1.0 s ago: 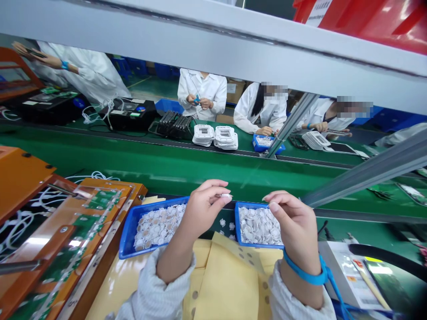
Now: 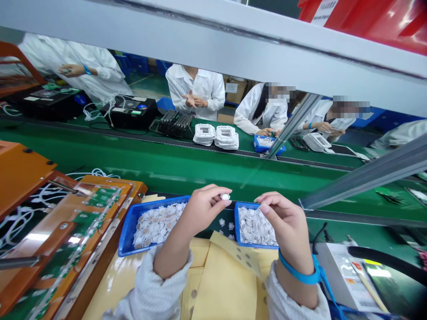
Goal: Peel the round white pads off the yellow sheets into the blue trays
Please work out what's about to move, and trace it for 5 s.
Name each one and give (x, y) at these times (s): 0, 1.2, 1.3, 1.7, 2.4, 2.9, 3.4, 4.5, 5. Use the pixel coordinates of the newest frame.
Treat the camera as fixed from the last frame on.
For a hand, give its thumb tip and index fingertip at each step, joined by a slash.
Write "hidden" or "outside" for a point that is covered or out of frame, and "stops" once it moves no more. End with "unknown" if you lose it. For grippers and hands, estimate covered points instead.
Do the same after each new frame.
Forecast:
small white round plastic piece: (225, 196) (236, 206) (236, 204) (240, 207) stops
left hand: (229, 199)/(233, 193) (242, 211)/(241, 204) (243, 212)/(242, 203) (247, 214)/(245, 206) (245, 214)/(245, 207) (244, 215)/(245, 208) (245, 215)/(246, 208) (247, 213)/(247, 209) (248, 212)/(249, 208)
right hand: (260, 204)/(259, 208) (253, 205)/(254, 211) (251, 204)/(252, 210) (246, 206)/(245, 210) (243, 207)/(243, 212) stops

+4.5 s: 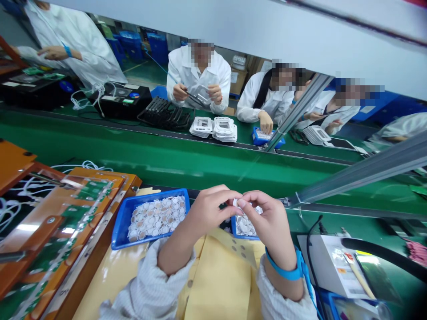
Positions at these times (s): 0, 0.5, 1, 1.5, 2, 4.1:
right hand: (239, 199)/(238, 205) (239, 198)/(238, 204) (239, 198)/(238, 202) (246, 198)/(244, 201) (242, 203)/(239, 211) (263, 207)/(260, 213)

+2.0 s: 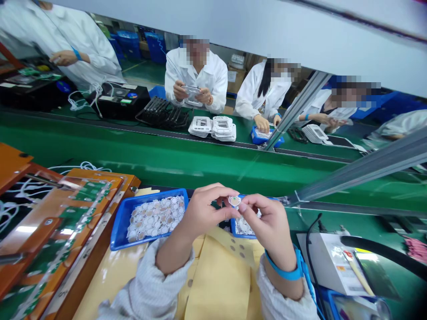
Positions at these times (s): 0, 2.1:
right hand: (240, 202)/(238, 211) (262, 206)/(258, 212)

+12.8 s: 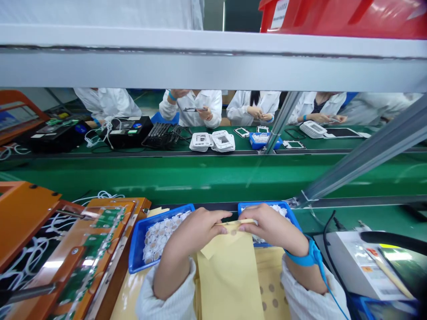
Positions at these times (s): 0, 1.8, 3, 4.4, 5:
thin round adhesive pad: hidden hidden (258, 205) (228, 195) (224, 199)
left hand: (224, 228)/(233, 215) (233, 223)/(248, 218) (251, 220)/(259, 222) (220, 205)/(218, 192) (225, 206)/(223, 197)
right hand: (237, 228)/(240, 230) (255, 207)/(256, 212) (260, 202)/(261, 206) (227, 193)/(229, 199) (225, 195)/(226, 199)

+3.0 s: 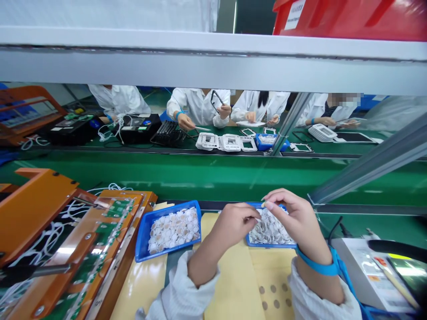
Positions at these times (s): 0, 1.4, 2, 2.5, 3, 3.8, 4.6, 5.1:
thin round adhesive pad: (263, 204) (234, 192) (230, 195) (227, 199) stops
left hand: (254, 219)/(263, 221) (225, 201)/(224, 189) (230, 202)/(228, 194) stops
right hand: (265, 201)/(266, 206) (233, 190)/(235, 196) (231, 192)/(232, 196) (228, 197)/(228, 202) (227, 196)/(229, 202) (229, 195)/(230, 202) (229, 197)/(231, 202) (230, 198)/(233, 204)

